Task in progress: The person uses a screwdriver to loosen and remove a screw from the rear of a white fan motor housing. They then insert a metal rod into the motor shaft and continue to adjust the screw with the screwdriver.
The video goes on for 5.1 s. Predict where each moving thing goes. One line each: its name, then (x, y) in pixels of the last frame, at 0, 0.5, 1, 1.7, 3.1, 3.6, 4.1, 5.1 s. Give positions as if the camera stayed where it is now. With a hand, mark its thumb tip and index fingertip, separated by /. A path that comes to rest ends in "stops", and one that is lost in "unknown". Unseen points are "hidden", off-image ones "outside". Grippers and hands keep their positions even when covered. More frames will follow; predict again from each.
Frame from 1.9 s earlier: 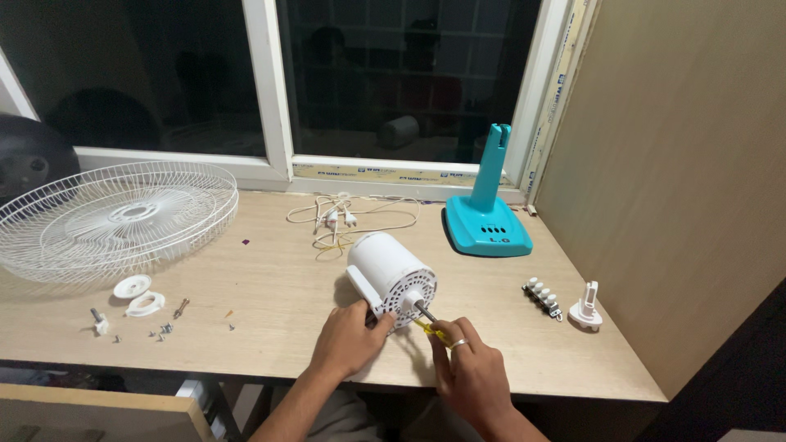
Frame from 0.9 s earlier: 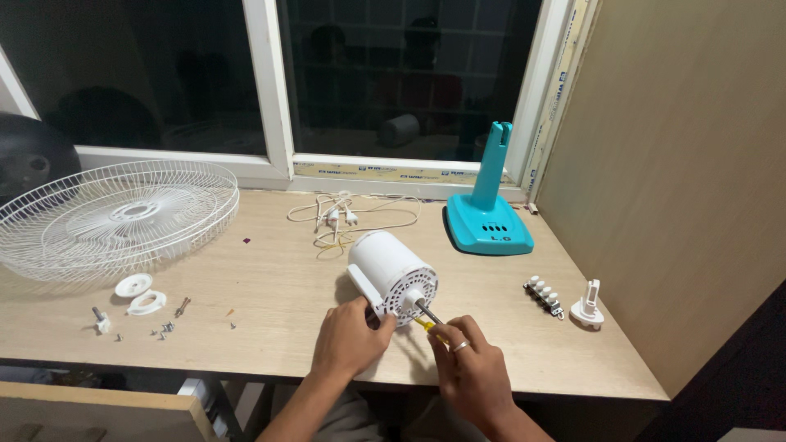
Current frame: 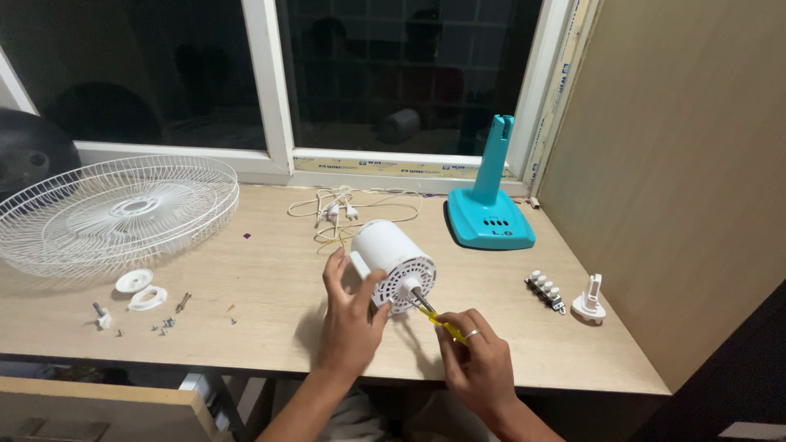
yellow screwdriver: (445, 325) (438, 328) (432, 333) (438, 321) (442, 319) (439, 314) (436, 316) (441, 310)
left hand: (392, 306)/(383, 275) (394, 314)/(401, 292) (395, 309)/(399, 292) (391, 301)/(375, 301) (397, 313)/(390, 305) stops
right hand: (439, 333)/(440, 320) (433, 338)/(437, 324) (437, 333)/(439, 328) (437, 332)/(443, 315) (442, 331)/(447, 316) (451, 327)/(451, 310) (451, 333)/(445, 307) (451, 330)/(452, 301)

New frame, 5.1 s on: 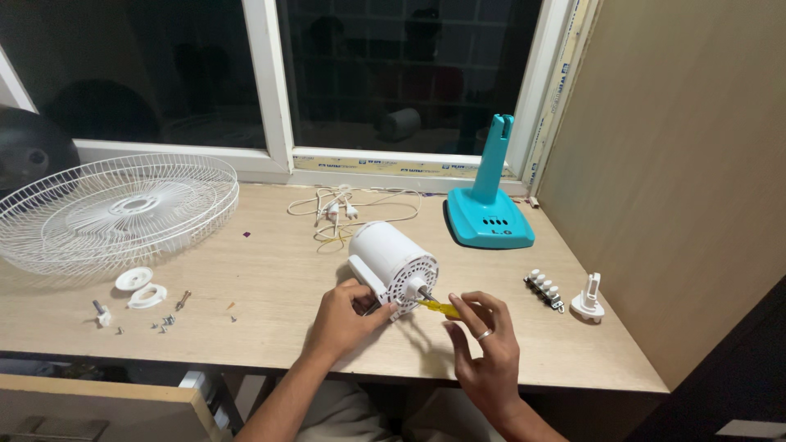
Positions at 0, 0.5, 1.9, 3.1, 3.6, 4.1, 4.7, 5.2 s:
yellow screwdriver: (440, 307) (438, 312) (434, 311) (428, 313) (428, 319) (421, 315) stops
left hand: (394, 308)/(385, 301) (394, 310)/(387, 302) (394, 307)/(385, 300) (405, 313)/(404, 291) (394, 305)/(397, 285) (386, 305)/(388, 279) (388, 304)/(393, 288) (393, 304)/(395, 288)
right hand: (450, 327)/(451, 298) (449, 326)/(447, 297) (443, 330)/(444, 302) (441, 332)/(439, 310) (435, 334)/(441, 315) (431, 338)/(427, 313) stops

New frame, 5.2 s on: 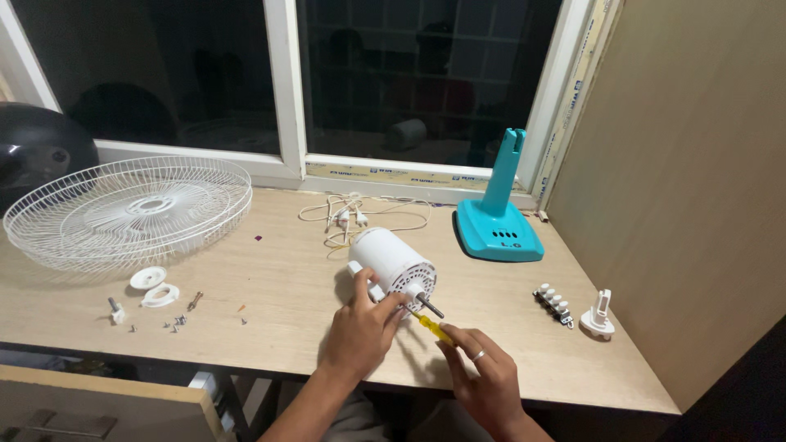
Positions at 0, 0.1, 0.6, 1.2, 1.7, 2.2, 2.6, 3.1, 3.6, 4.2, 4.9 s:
white fan motor housing: (393, 268) (393, 267) (393, 269) (395, 269) (409, 277) stops
yellow screwdriver: (431, 327) (431, 325) (430, 321) (435, 325) (468, 305) stops
right hand: (441, 347)/(443, 323) (442, 347)/(442, 322) (446, 343)/(442, 325) (453, 343)/(452, 325) (485, 315)/(482, 311) (489, 309)/(487, 307) (490, 307)/(486, 303) (493, 305)/(487, 303) (493, 304)/(487, 304) (492, 304)/(487, 304) (478, 311)/(481, 312)

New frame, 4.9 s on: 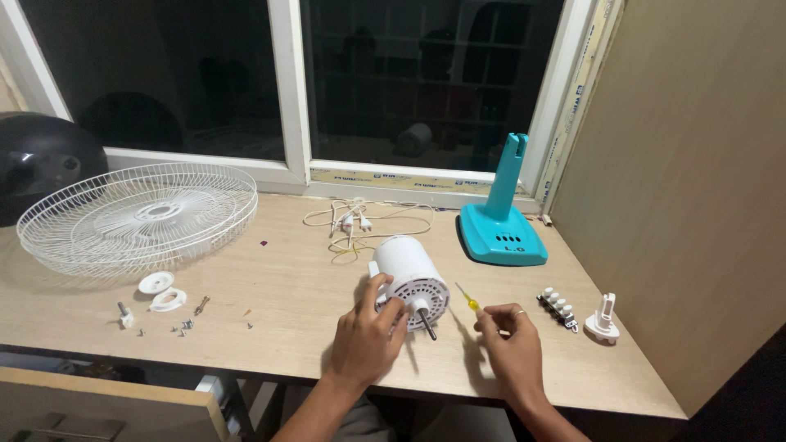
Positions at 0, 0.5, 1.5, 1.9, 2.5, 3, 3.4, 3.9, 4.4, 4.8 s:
yellow screwdriver: (473, 304) (501, 316) stops
right hand: (481, 313)/(483, 314) (493, 329)/(501, 321) (438, 351)/(437, 337) stops

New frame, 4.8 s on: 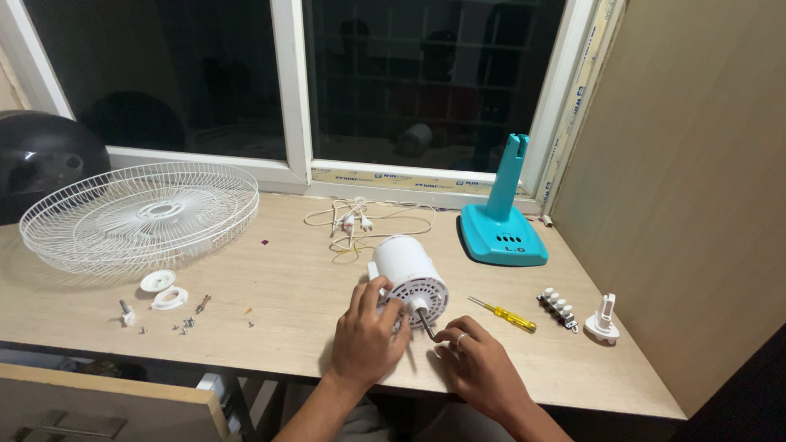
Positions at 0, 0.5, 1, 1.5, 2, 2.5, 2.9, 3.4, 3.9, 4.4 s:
right hand: (439, 354)/(437, 343) (438, 356)/(436, 344) (438, 355)/(436, 344) (437, 354)/(437, 343) (439, 354)/(437, 343) (437, 355)/(437, 344) (438, 358)/(438, 344) (441, 342)/(431, 325) (417, 327)/(411, 323) (418, 328)/(407, 309)

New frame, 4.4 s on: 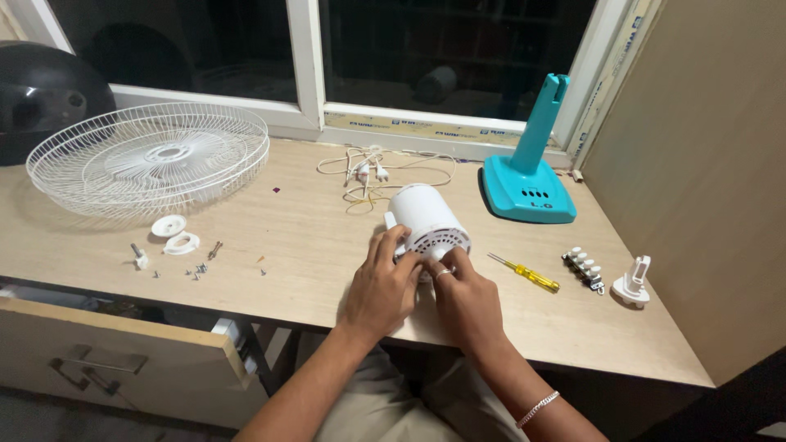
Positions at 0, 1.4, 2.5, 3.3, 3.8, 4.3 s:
small metal screw: hidden hidden (420, 262) hidden hidden (367, 237)
left hand: (420, 272)/(417, 257) (411, 269)/(400, 251) (424, 264)/(418, 256) (416, 257)/(408, 257) (409, 254)/(400, 253) (368, 241)/(366, 239)
right hand: (435, 277)/(424, 257) (444, 260)/(451, 251) (432, 272)/(435, 257) (429, 277)/(433, 260) (442, 265)/(434, 248) (421, 269)/(420, 255)

